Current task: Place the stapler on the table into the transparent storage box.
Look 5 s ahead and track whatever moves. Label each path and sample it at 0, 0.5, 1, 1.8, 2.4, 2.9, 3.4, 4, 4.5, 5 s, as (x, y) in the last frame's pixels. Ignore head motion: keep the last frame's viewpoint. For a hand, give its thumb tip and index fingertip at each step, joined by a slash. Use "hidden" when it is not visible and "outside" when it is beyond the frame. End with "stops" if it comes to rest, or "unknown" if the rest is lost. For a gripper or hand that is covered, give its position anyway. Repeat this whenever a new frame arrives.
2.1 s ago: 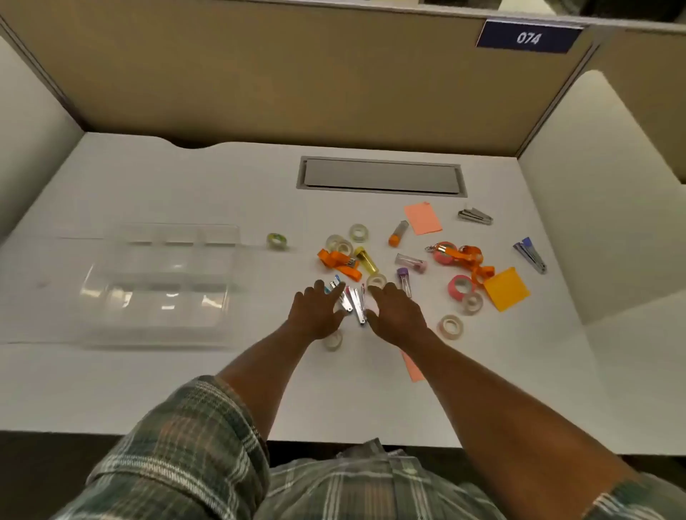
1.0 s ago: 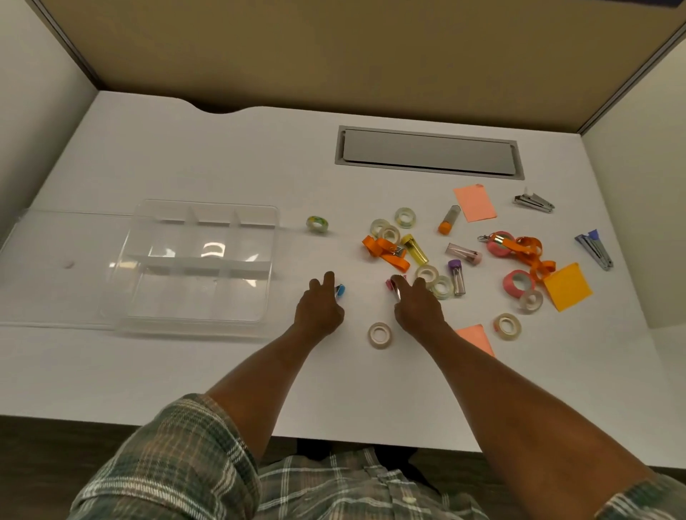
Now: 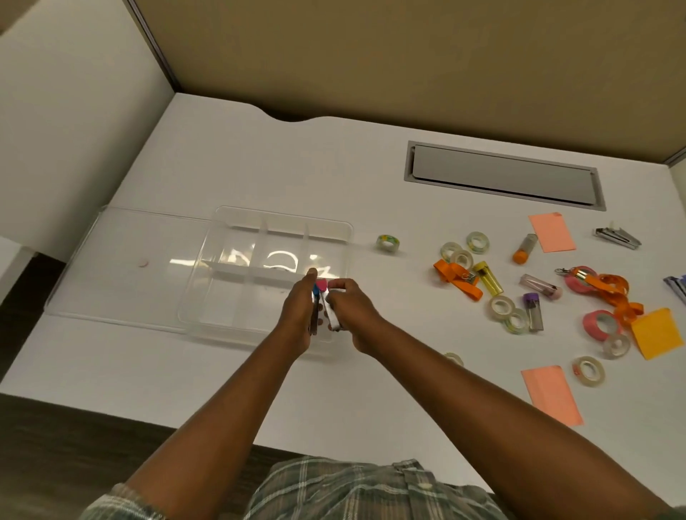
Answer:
light blue stapler: (315, 309) hidden hidden (347, 329) stops
pink stapler: (327, 303) (323, 286) (352, 310) (367, 323) stops
white and silver stapler: (618, 237) (618, 237) (618, 237) (618, 237) (618, 237) (618, 237) (618, 237) (618, 237) (618, 237) (636, 243)
orange lanyard: (458, 278) (458, 278) (458, 278) (458, 278) (458, 278) (437, 274) (432, 279) stops
orange lanyard: (609, 288) (609, 288) (609, 288) (609, 288) (609, 288) (609, 288) (615, 285) (575, 302) (589, 307) (589, 307)
pink tape roll: (581, 280) (581, 280) (581, 280) (581, 280) (581, 280) (581, 280) (581, 280) (558, 292) hidden hidden
left hand: (312, 273)/(324, 286) (315, 270)/(335, 287) (343, 293)/(355, 303) (499, 321)/(479, 310) (523, 317)/(502, 292) (485, 319)/(456, 297) (538, 317)/(513, 298) (576, 311)/(555, 290) (635, 282)/(617, 258) (630, 254)/(639, 226)
right hand: (328, 291)/(326, 285) (313, 270)/(317, 284) (352, 305)/(357, 301) (541, 324)/(542, 316) (534, 314)/(543, 299) (540, 316)/(543, 302) (573, 308)/(589, 278) (594, 308)/(601, 284) (671, 304)/outside (669, 305)/outside

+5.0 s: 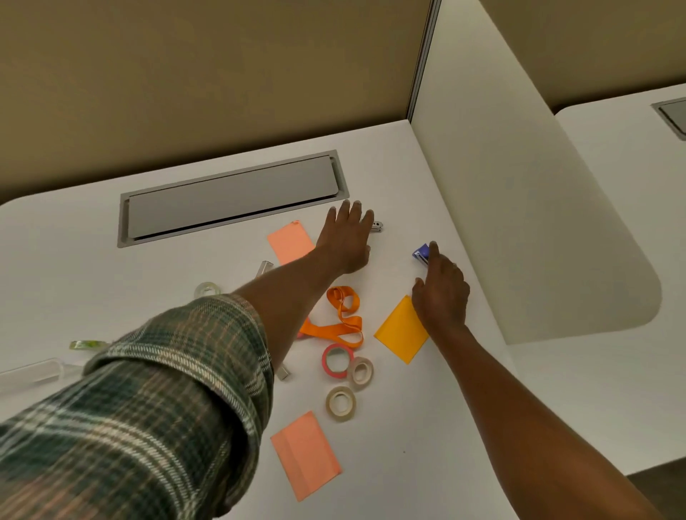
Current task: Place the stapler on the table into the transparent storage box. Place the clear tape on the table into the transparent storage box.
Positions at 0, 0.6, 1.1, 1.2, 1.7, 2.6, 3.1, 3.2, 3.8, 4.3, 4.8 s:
white and silver stapler: (375, 226) (360, 255) (290, 294) (252, 323) (64, 472) (0, 514) outside outside outside stops
dark blue stapler: (422, 254) (414, 270) (340, 279) (306, 295) (108, 413) (19, 479) (26, 500) (24, 502) (36, 501) (46, 500) (46, 500)
clear tape roll: (188, 469) (188, 469) (188, 469) (188, 469) (188, 469) (188, 469) (188, 469) (188, 469) (191, 462) (193, 455) (179, 447)
left hand: (364, 245)/(366, 210) (336, 258)/(342, 251) (286, 299)/(283, 298) (242, 328)/(246, 325) (53, 473)/(58, 461) outside/(4, 473) outside/(3, 489) outside/(6, 485) (46, 467)/(46, 457) (152, 456)/(160, 456) (145, 442)/(180, 446)
right hand: (420, 283)/(437, 249) (428, 282)/(430, 278) (342, 282)/(337, 283) (298, 299)/(292, 298) (101, 425)/(105, 422) (3, 499)/(31, 488) (19, 501)/(36, 483) (20, 505)/(35, 484) (94, 496)/(114, 450) (162, 486)/(181, 447) (178, 432)/(191, 399)

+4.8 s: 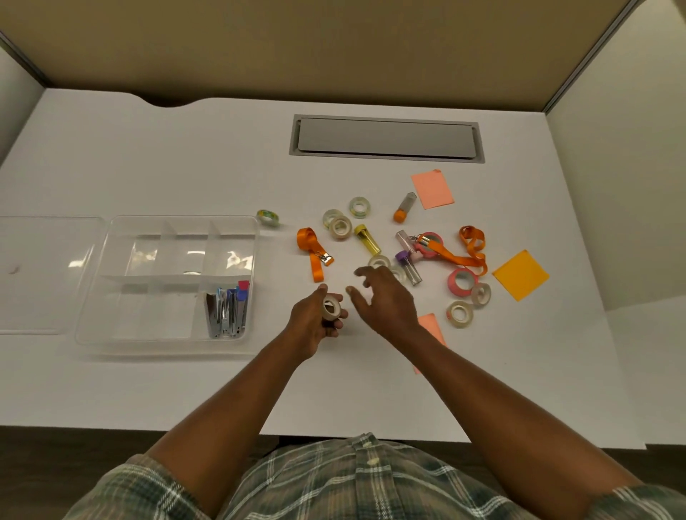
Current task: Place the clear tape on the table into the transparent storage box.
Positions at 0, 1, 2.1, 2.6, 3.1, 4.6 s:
clear tape roll: (331, 308) (238, 301) (234, 261) (230, 264) (226, 267) hidden
clear tape roll: (378, 264) (270, 264) (242, 260) (241, 263) (239, 266) hidden
clear tape roll: (397, 274) (397, 274) (397, 274) (397, 274) (391, 274) (271, 247)
clear tape roll: (341, 227) (341, 227) (341, 227) (341, 227) (339, 226) (247, 250)
left hand: (323, 289)/(341, 303) (222, 294)/(243, 293) (231, 264)/(225, 239) (267, 259)/(264, 238) (341, 270)/(339, 247) (242, 259)/(234, 224)
right hand: (352, 287)/(360, 269) (264, 262)/(269, 268) (243, 260)/(242, 250) (287, 267)/(292, 254) (378, 297)/(382, 279) (255, 251)/(264, 235)

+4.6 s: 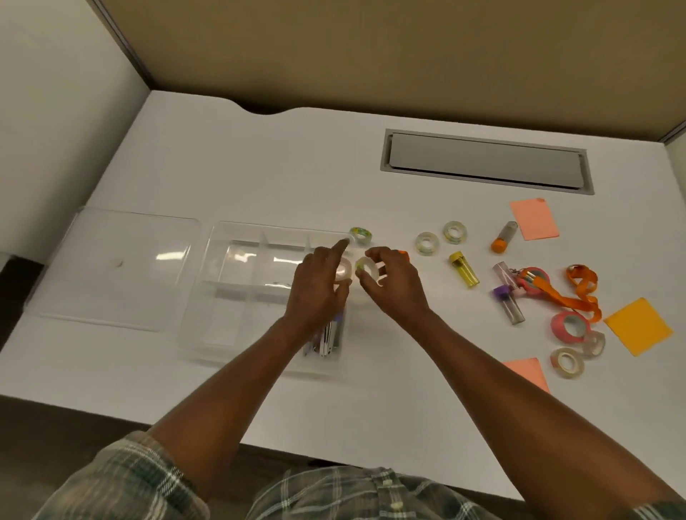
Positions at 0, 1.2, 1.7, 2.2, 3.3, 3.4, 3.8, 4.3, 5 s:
clear tape roll: (427, 243) (427, 243) (423, 239) (423, 249) (405, 243) (390, 239) (338, 251) (331, 276) hidden
clear tape roll with green core: (360, 235) (360, 235) hidden hidden hidden (367, 223) (320, 252) (323, 270) (318, 262)
left hand: (345, 280)/(341, 243) (333, 266)/(328, 242) (377, 249)/(367, 238) (376, 251)/(364, 242) (366, 219)/(373, 219) (350, 219)/(358, 218) (304, 255)/(312, 254) (308, 268)/(315, 267) (393, 264)/(391, 259)
right hand: (358, 273)/(366, 256) (342, 266)/(339, 247) (419, 264)/(420, 253) (426, 275)/(423, 268) (400, 246)/(406, 236) (385, 240)/(391, 228) (336, 259)/(335, 243) (330, 287)/(332, 269) (398, 296)/(403, 284)

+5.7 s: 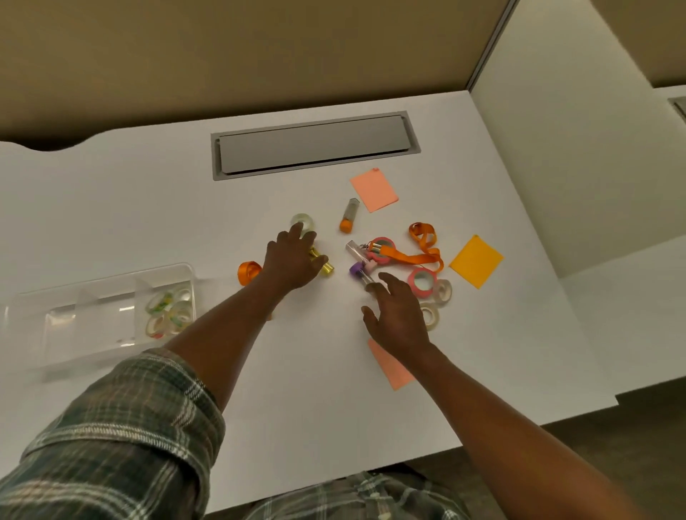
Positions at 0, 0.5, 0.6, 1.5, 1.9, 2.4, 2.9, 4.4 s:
clear tape roll: (302, 223) (309, 231) (310, 232) (298, 274) (242, 309) (159, 328) (161, 318) hidden
clear tape roll: (443, 292) (443, 292) (443, 292) (391, 286) (317, 290) (182, 308) (176, 301) hidden
clear tape roll: (429, 316) (429, 316) (429, 316) (429, 316) (429, 316) (429, 316) (429, 316) (401, 316)
left hand: (324, 258)/(311, 234) (335, 252)/(317, 243) (334, 253)/(318, 245) (303, 278)/(298, 274) (235, 314)/(228, 302) (135, 350)/(143, 342) (166, 349)/(166, 330) (283, 376)/(268, 349)
right hand: (365, 310)/(371, 289) (370, 310)/(375, 282) (397, 294)/(407, 270) (373, 294)/(394, 269) (292, 298)/(298, 281) (171, 325)/(179, 306) (175, 303)/(174, 289) (398, 333)/(404, 314)

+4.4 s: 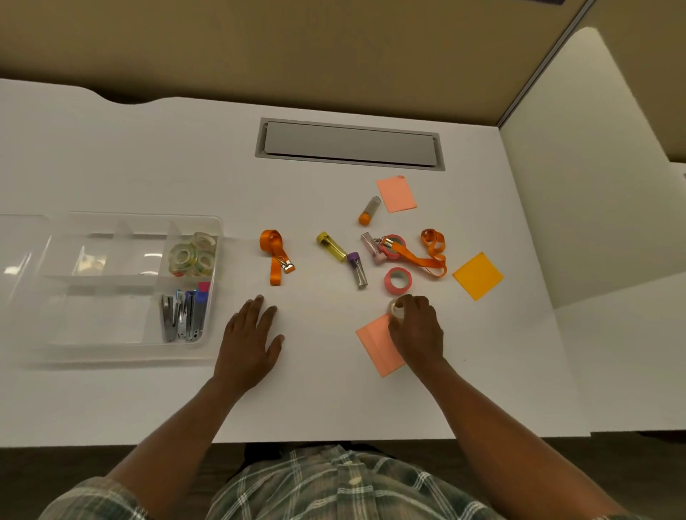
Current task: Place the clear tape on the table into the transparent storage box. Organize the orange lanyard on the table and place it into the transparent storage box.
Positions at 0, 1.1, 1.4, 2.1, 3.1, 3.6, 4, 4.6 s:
clear tape roll: (398, 309) (214, 256) (205, 259) (206, 262) hidden hidden hidden hidden
orange lanyard: (275, 254) (275, 254) (275, 254) (269, 251) (273, 174) (273, 145) (272, 158) (252, 153)
left hand: (280, 336)/(271, 311) (273, 338)/(267, 307) (273, 338)/(266, 306) (273, 338)/(265, 305) (279, 171)/(275, 164) (261, 158)/(261, 164) (235, 183)/(221, 180) (238, 152)/(257, 140)
right hand: (393, 321)/(402, 306) (207, 266)/(212, 257) (200, 266)/(200, 258) (269, 264)/(266, 248) (286, 150)/(285, 140) (301, 131)/(306, 151) (303, 124)/(313, 147) (271, 161)/(264, 171)

